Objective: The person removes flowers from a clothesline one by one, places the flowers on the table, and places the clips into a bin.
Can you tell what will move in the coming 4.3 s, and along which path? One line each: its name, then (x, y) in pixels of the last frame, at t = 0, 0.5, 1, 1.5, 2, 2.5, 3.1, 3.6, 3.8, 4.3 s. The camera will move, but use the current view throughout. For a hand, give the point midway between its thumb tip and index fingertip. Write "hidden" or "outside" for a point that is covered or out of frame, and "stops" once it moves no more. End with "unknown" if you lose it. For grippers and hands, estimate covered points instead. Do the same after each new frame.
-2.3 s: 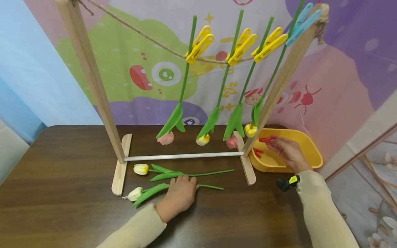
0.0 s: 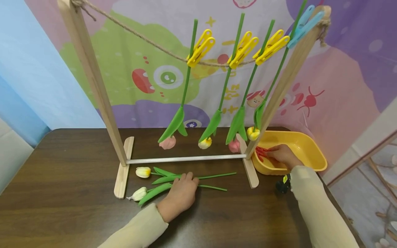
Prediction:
left hand: (193, 184) (193, 185) (193, 186) (188, 182) (183, 181) (178, 177) (168, 158) (163, 132) (164, 121) unknown
right hand: (261, 151) (263, 150) (265, 149) (257, 161) (248, 166) (232, 170) (221, 141) (225, 99) (226, 86) unknown

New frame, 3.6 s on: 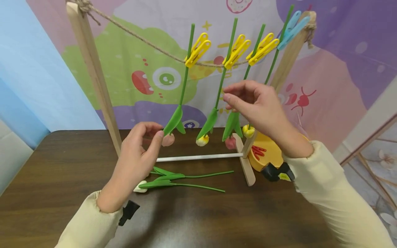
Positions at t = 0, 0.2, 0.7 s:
left hand: (163, 131) (164, 119) unknown
right hand: (221, 98) (222, 85) unknown

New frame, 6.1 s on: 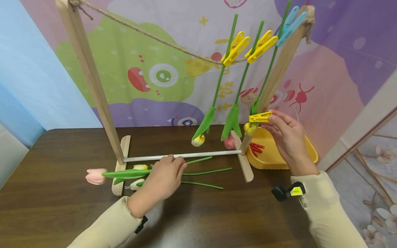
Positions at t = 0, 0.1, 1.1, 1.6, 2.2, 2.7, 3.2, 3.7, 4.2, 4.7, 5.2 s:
light pink tulip: (152, 171) (152, 173) (158, 187) (162, 191) (163, 193) (165, 192) (167, 190) (167, 191) (166, 189) stops
yellow clothespin: (261, 118) (261, 119) (269, 125) (274, 127) (275, 132) (273, 134) (270, 137) (269, 139) (265, 142) (258, 147) (257, 149)
left hand: (183, 166) (183, 167) (187, 182) (189, 186) (191, 187) (191, 188) (193, 188) (194, 184) (190, 182) stops
right hand: (262, 115) (263, 115) (271, 123) (275, 125) (277, 129) (274, 132) (271, 134) (269, 136) (264, 138) (256, 143) (254, 147)

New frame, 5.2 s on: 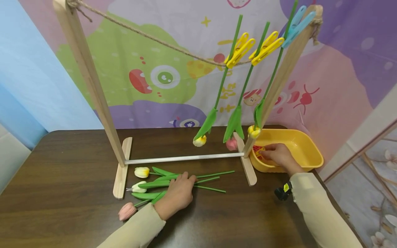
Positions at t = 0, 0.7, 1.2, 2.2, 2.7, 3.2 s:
left hand: (192, 184) (191, 185) (189, 185) (184, 171) (185, 154) (195, 132)
right hand: (257, 149) (257, 157) (255, 154) (241, 153) (233, 136) (233, 113)

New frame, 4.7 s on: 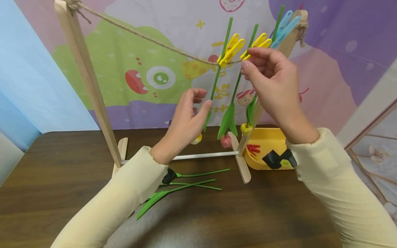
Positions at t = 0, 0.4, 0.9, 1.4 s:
left hand: (207, 98) (213, 93) (219, 91) (223, 88)
right hand: (241, 61) (239, 50) (235, 45) (232, 46)

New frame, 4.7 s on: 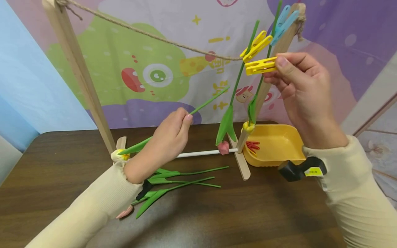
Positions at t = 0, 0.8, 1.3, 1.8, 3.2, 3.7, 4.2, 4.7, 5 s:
yellow-white tulip: (169, 127) (161, 143) (151, 150) (147, 155) (143, 172) (143, 176) (144, 179) stops
yellow clothespin: (262, 66) (265, 78) (272, 89) (277, 97) (280, 114) (278, 120) (277, 126) (274, 131) (272, 134)
left hand: (188, 122) (186, 138) (182, 147) (178, 153) (174, 165) (174, 169) (173, 173) stops
right hand: (272, 61) (272, 74) (278, 86) (281, 94) (281, 112) (280, 117) (278, 123) (275, 129) (273, 131)

